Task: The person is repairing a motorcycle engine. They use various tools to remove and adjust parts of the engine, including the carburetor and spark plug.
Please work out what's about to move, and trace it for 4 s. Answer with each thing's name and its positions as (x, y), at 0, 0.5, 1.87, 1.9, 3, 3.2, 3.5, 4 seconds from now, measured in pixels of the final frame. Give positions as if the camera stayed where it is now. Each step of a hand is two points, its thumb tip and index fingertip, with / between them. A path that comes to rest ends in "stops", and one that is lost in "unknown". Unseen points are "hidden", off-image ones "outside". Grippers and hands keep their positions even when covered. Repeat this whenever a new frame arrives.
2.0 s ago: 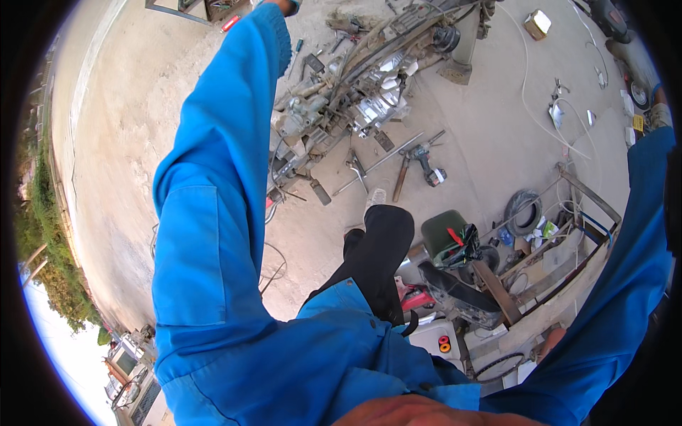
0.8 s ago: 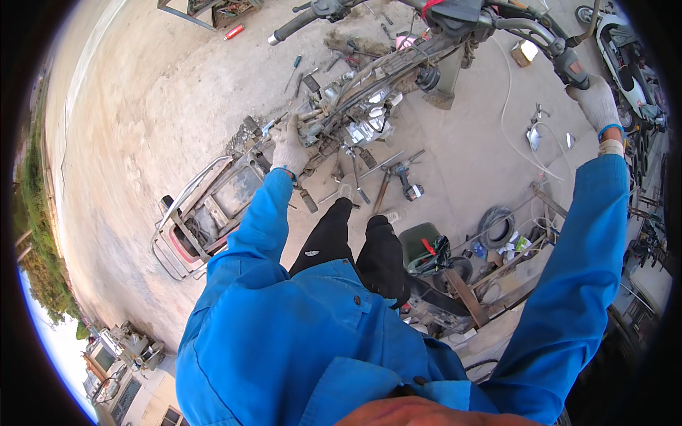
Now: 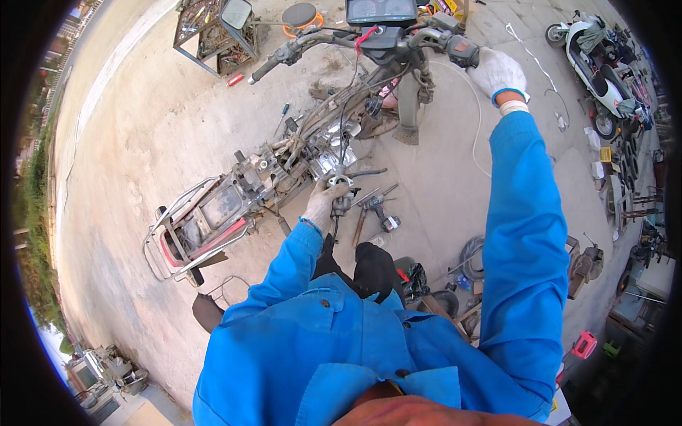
grey metal carburetor: (340, 189) (357, 174) (378, 205) (376, 205) (382, 200) (379, 202) stops
black throttle cable with spring: hidden (361, 139) (356, 148) (355, 148) (364, 154) (360, 157) stops
left hand: (343, 183)/(338, 176) (368, 184)/(348, 167) (368, 194)/(370, 189) (366, 195)/(368, 190) (364, 177)/(366, 169) (367, 186)/(371, 183) (373, 185)/(372, 184) (369, 191)/(368, 186)
right hand: (474, 63)/(483, 61) (386, 179)/(396, 170) (371, 213)/(387, 193) (371, 214)/(386, 192) (370, 211)/(391, 195) (366, 212)/(385, 196) stops

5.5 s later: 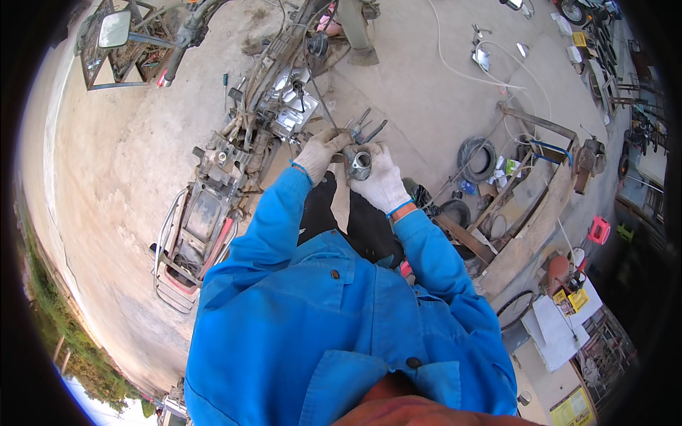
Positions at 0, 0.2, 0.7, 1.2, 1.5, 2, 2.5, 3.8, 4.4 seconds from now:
black throttle cable with spring: (325, 109) (322, 109) (327, 92) (339, 82) (333, 94) (332, 107) (337, 100) (326, 109) (320, 107)
left hand: (345, 134)/(350, 136) (335, 125)/(344, 130) (337, 103)/(341, 106) (352, 94)/(359, 97) (341, 110)/(350, 110) (350, 129)/(351, 129) (351, 127)/(357, 124) (328, 173)/(319, 147) (358, 190)/(338, 155)
right hand: (352, 180)/(361, 149) (350, 181)/(360, 150) (343, 173)/(365, 152) (356, 170)/(380, 149) (357, 178)/(373, 151) (352, 182)/(364, 151) (370, 177)/(368, 142) (380, 155)/(353, 153) (380, 147)/(355, 143)

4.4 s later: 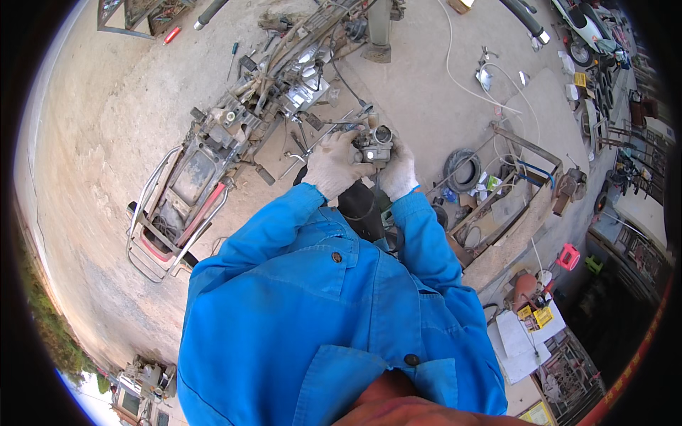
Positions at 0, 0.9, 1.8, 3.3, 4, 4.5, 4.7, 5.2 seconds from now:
grey metal carburetor: (376, 145) (376, 137) (349, 146) (328, 136) (320, 125) (321, 114) (321, 112) (321, 107)
screwdriver with pale handle: hidden hidden hidden hidden hidden (377, 102) (368, 110) (339, 133)
black throttle cable with spring: (347, 85) (350, 81) (339, 107) (314, 86) (312, 78) (323, 80) (323, 77) (327, 76)
left hand: (370, 169)/(354, 134) (374, 163)/(355, 132) (358, 154)/(350, 145) (337, 147)/(318, 128) (330, 137)/(309, 113) (325, 127)/(310, 104) (326, 125)/(311, 100) (325, 119)/(309, 96)
right hand: (395, 134)/(372, 126) (395, 127)/(385, 121) (405, 164)/(397, 161) (362, 142)/(362, 144) (360, 121)/(361, 124) (380, 100)/(382, 100) (376, 102)/(371, 101) (343, 142)/(342, 134)

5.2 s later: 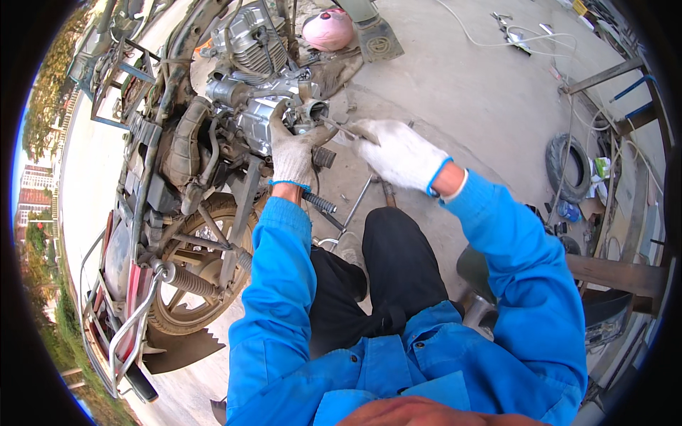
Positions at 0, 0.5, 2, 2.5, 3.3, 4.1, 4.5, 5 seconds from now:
grey metal carburetor: (308, 114) (308, 122) (293, 126) (297, 127) (300, 120) (289, 121) (275, 123) (277, 132)
screwdriver with pale handle: (343, 129) (336, 131) (332, 129) (316, 121) (310, 139) (314, 147) (325, 134) (332, 127)
black throttle cable with spring: (291, 53) (292, 57) (276, 64) (274, 61) (275, 60) (274, 49) (248, 66) (271, 65)
left hand: (322, 131)/(283, 103) (300, 127)/(287, 102) (268, 108)/(297, 100) (266, 104)/(293, 95) (274, 109)/(310, 98) (257, 114)/(293, 96) (254, 118)/(284, 104) (247, 115)/(277, 101)
right hand: (356, 141)/(354, 134) (338, 129)/(334, 145) (337, 143)/(345, 147) (317, 137)/(331, 133) (312, 150)/(311, 160) (317, 144)/(306, 167) (332, 152)/(332, 161) (338, 142)/(342, 129)

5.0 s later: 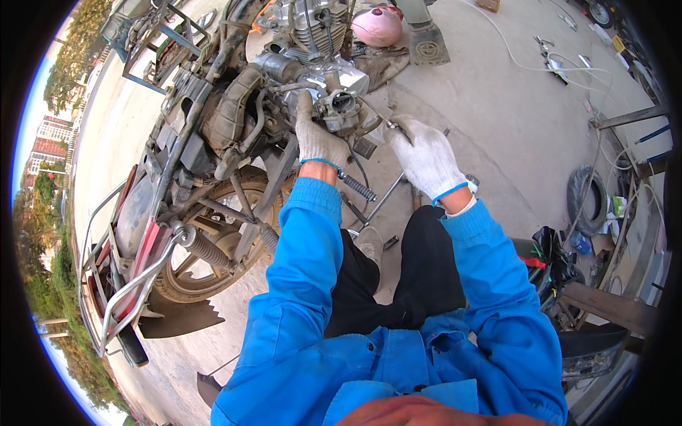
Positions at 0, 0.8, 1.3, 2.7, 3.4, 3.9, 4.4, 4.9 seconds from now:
grey metal carburetor: (339, 111) (357, 108) (322, 98) (427, 190) stops
screwdriver with pale handle: (384, 118) (403, 45) (335, 23) hidden (479, 176) hidden hidden hidden
black throttle cable with spring: (328, 48) (350, 39) (322, 51) hidden hidden (354, 48) (349, 64) (382, 83)
left hand: (298, 91)/(330, 84) (355, 98)/(345, 92) (350, 101)/(324, 104) (354, 103)/(347, 102) (372, 126)/(364, 117) (339, 106)/(343, 99) (338, 96)/(329, 77) (360, 81)/(345, 50)
right hand: (388, 133)/(392, 122) (392, 59)/(389, 63) (325, 39)/(320, 51) (409, 31)/(408, 43) (466, 182)/(469, 183) (374, 89)/(376, 72) (366, 88)/(367, 72) (411, 96)/(411, 81)

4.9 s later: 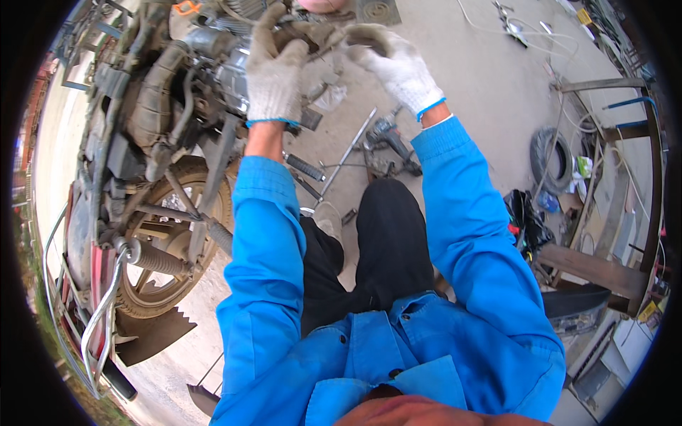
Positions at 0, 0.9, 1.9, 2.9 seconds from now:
grey metal carburetor: (380, 163) (390, 159) (416, 113) (392, 121)
left hand: (299, 44)/(281, 12) (286, 51)/(247, 31) (386, 139)/(387, 84) (371, 109)/(356, 99)
right hand: (360, 57)/(359, 41) (388, 163)/(395, 148) (424, 125)/(408, 96) (404, 111)/(372, 117)

